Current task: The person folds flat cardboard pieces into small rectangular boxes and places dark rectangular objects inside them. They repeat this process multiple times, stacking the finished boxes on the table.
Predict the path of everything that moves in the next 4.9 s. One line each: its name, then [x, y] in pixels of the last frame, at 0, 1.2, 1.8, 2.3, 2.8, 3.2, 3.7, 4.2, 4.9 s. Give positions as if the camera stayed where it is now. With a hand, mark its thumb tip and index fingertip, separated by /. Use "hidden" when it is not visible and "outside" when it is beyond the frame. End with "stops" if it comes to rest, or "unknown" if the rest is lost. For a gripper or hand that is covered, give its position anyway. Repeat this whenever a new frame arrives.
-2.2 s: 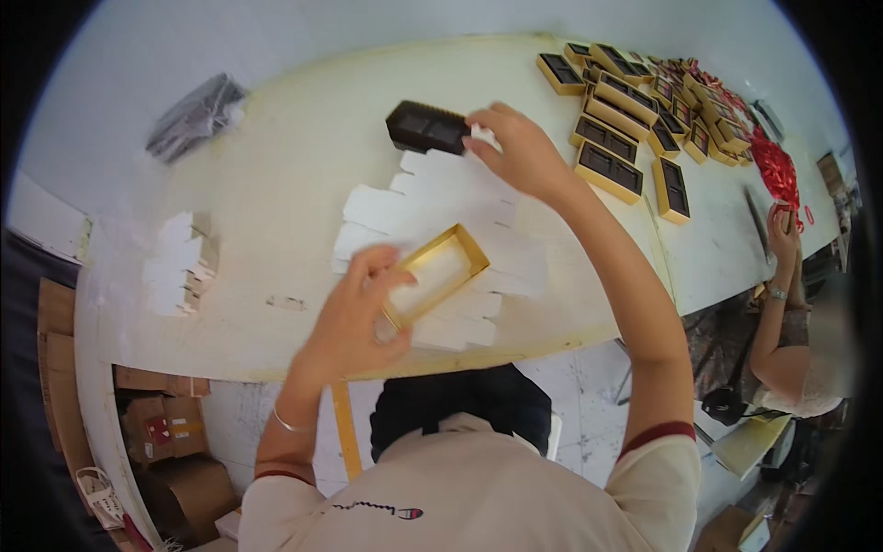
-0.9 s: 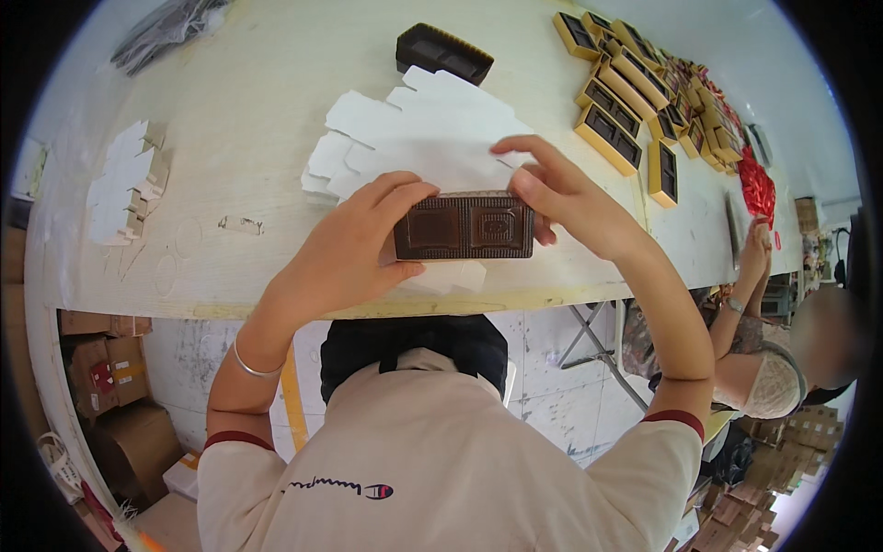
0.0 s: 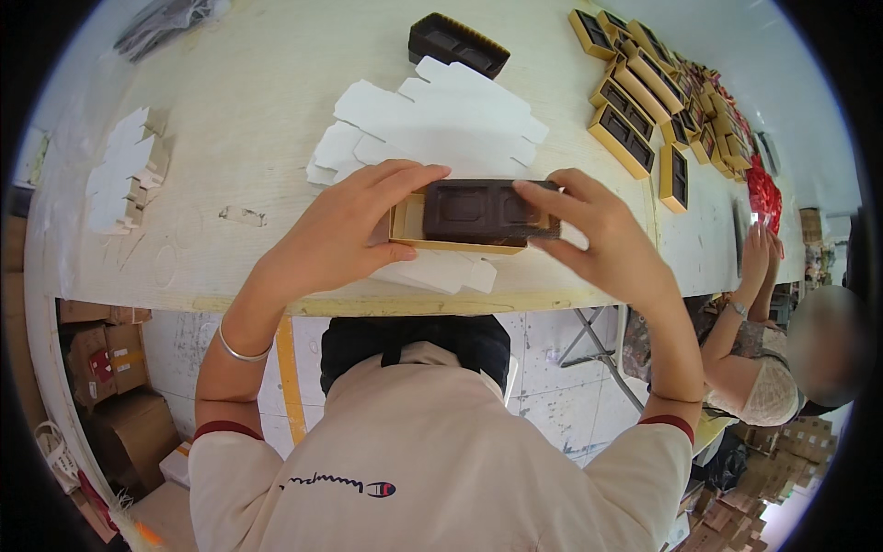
gold cardboard box: [455, 237] [447, 239] [580, 187] [599, 151] [608, 161] stops
dark plastic tray: [490, 210] [452, 224] [590, 176] [607, 142] [616, 152] stops
white and gold folding box: hidden hidden hidden [458, 164] [458, 164] [426, 158] [446, 156] [453, 178] [449, 177]
left hand: [406, 254]/[442, 178] [429, 259]/[459, 180] [458, 357]/[453, 193] unknown
right hand: [540, 246]/[523, 189] [467, 296]/[478, 225] [590, 235]/[595, 197] [620, 175]/[628, 155] [600, 189]/[611, 162] [497, 184]/[497, 135] [498, 245]/[499, 184] [528, 226]/[518, 198] [488, 230]/[486, 206]

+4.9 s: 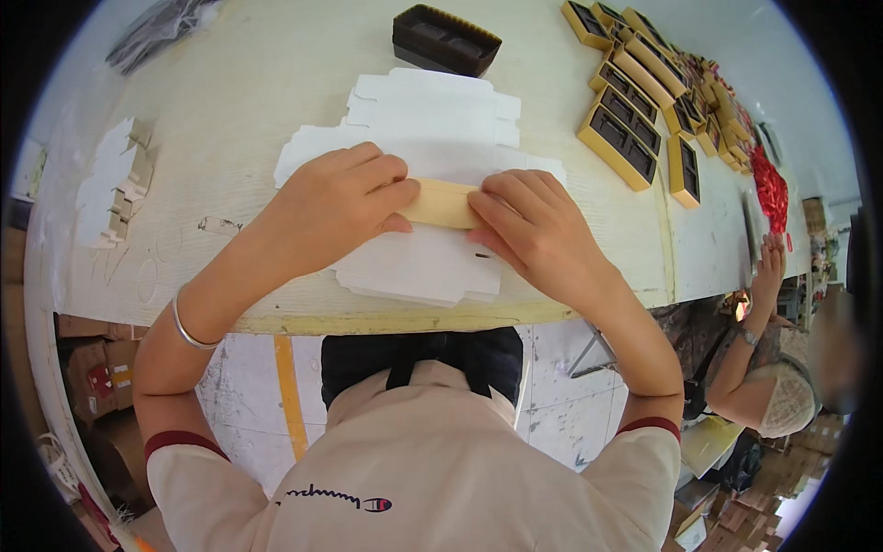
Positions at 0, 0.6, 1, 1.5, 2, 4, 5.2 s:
white and gold folding box: [435, 172] [428, 172] [445, 150] [398, 220] [402, 180] [417, 193] [414, 171]
left hand: [396, 221]/[406, 194] [399, 197]/[397, 190] [423, 220]/[400, 71] [386, 177]/[445, 100] [398, 236]/[403, 202] [410, 256]/[413, 225] [404, 224]/[398, 225]
right hand: [485, 235]/[481, 207] [479, 198]/[473, 192] [442, 281]/[439, 248] [490, 264]/[487, 254] [448, 210]/[445, 185] [430, 243]/[439, 234] [439, 224]/[436, 191]

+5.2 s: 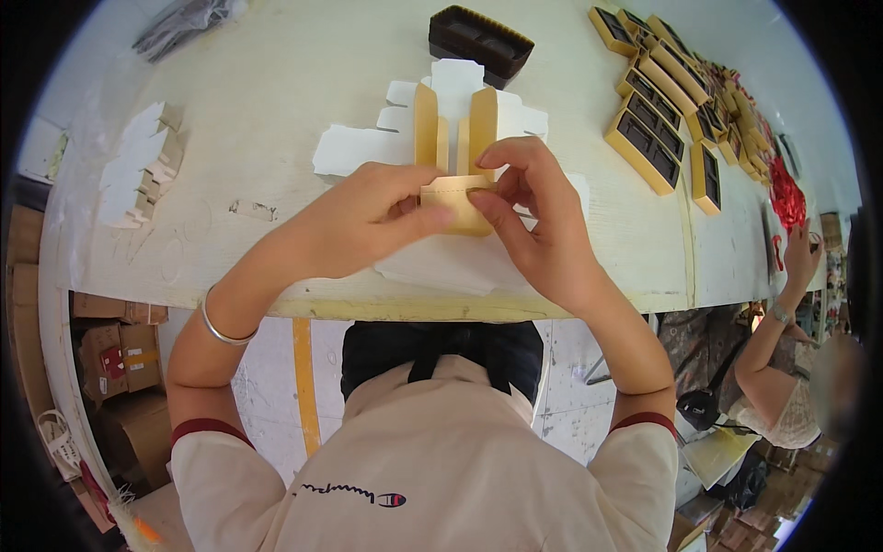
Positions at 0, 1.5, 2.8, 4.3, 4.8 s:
white and gold folding box: [457, 159] [456, 219] [457, 194] [476, 206] [458, 200]
left hand: [442, 212]/[434, 214] [417, 274]/[423, 241] [449, 251]/[456, 209] [462, 291]/[440, 275] [405, 250]/[416, 173]
right hand: [475, 214]/[474, 182] [544, 255]/[513, 221] [484, 258]/[485, 233] [487, 168]/[484, 156] [503, 69]/[513, 59]

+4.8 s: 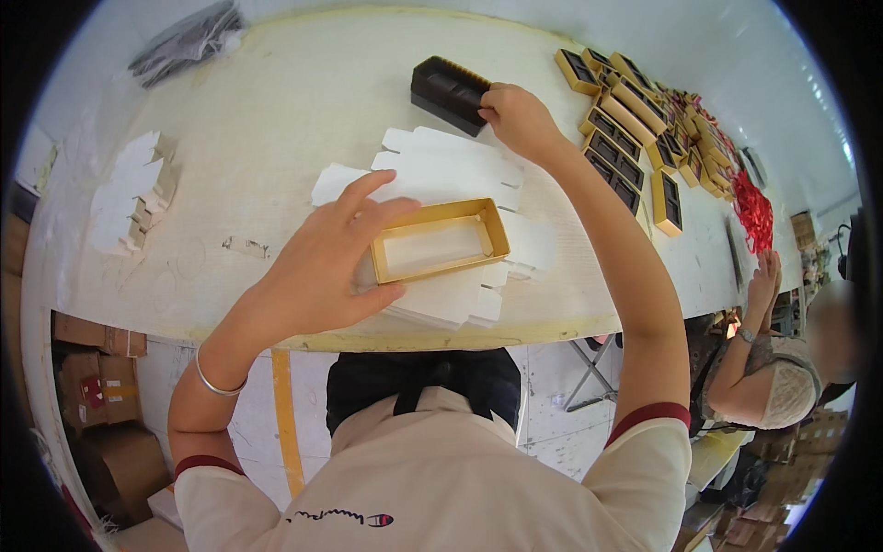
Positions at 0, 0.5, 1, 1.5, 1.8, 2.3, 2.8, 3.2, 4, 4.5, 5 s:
white and gold folding box: [439, 240] [439, 241] [470, 268] [452, 255] [449, 245] [440, 251] [431, 244] [442, 250] [584, 173] [592, 180] [592, 180]
dark plastic tray: [453, 86] [512, 63] [487, 242] [458, 239] [456, 232] [445, 242] [434, 234] [449, 239] [591, 165] [598, 169] [598, 169]
white and gold folding box: [441, 179] [441, 179] [441, 179] [441, 179] [441, 179] [441, 179] [441, 179] [441, 179] [441, 179] [449, 228] [446, 196]
left hand: [391, 286]/[402, 217] [397, 293]/[400, 198] [425, 287]/[454, 194] [417, 289]/[445, 199] [429, 287]/[446, 190] [439, 294]/[457, 193] [435, 296]/[465, 206] [426, 273]/[446, 200] outside unknown
right hand: [476, 117]/[486, 107] [580, 58]/[565, 74] [515, 217]/[526, 210] [520, 276]/[506, 240] [510, 271]/[499, 228] [499, 269]/[489, 247] [475, 288]/[466, 245] [463, 296]/[464, 246] [586, 202]/[594, 168] [457, 328]/[458, 279] [491, 274]/[478, 238]

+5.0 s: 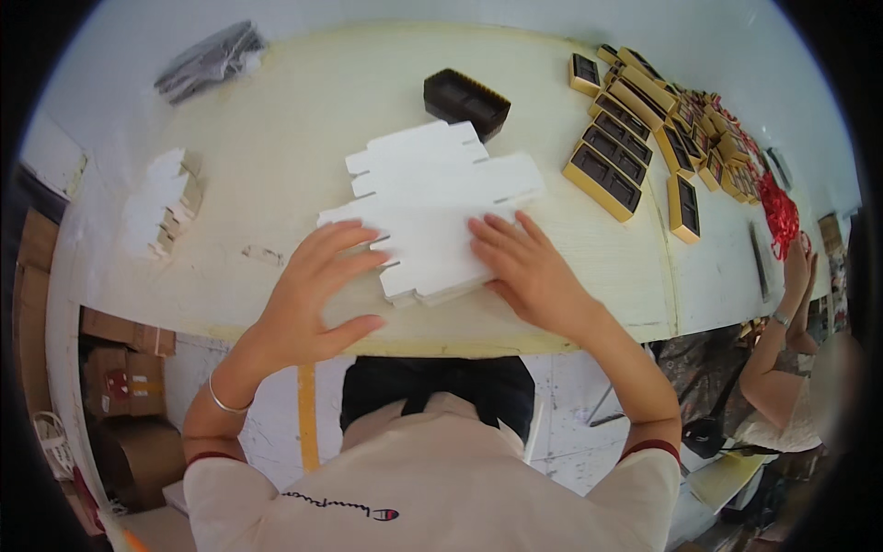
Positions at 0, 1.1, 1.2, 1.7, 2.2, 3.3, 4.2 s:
white and gold folding box: [430, 207] [421, 225] [421, 223] [428, 227] [424, 218] [441, 221] [413, 226]
left hand: [375, 318]/[376, 252] [399, 272]/[403, 252] [400, 259]/[402, 241] [418, 266]/[421, 247] [418, 264]/[413, 255] [358, 166]/[390, 67] [414, 276]/[414, 258]
right hand: [495, 284]/[479, 247] [489, 261]/[490, 249] [492, 254]/[492, 243] [488, 274]/[484, 252] [486, 262]/[483, 248] [549, 249]/[534, 233] [475, 277]/[463, 256]

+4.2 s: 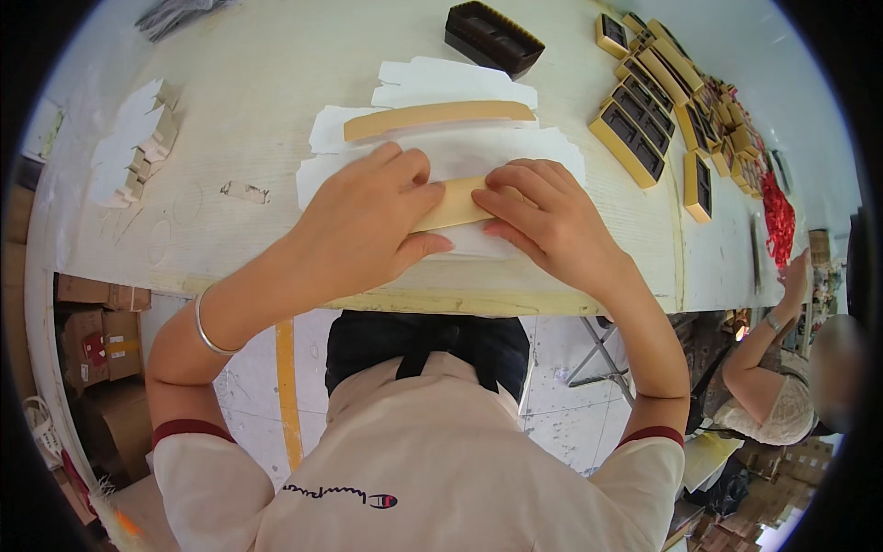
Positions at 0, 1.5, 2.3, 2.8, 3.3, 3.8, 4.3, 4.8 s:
white and gold folding box: [444, 159] [459, 194] [451, 186] [449, 188] [458, 163] [454, 166] [471, 144] [473, 202]
left hand: [429, 220]/[431, 199] [408, 211]/[436, 190] [449, 237]/[463, 206] [458, 240]/[457, 231] [473, 221]/[463, 205] [460, 246]/[448, 235] [421, 199]/[419, 178] [422, 202]/[435, 187]
right hand: [497, 226]/[488, 201] [482, 261]/[487, 233] [478, 239]/[471, 212] [496, 258]/[459, 182] [489, 234]/[489, 209] [479, 254]/[475, 234] [522, 214]/[516, 183] [521, 265]/[509, 232]

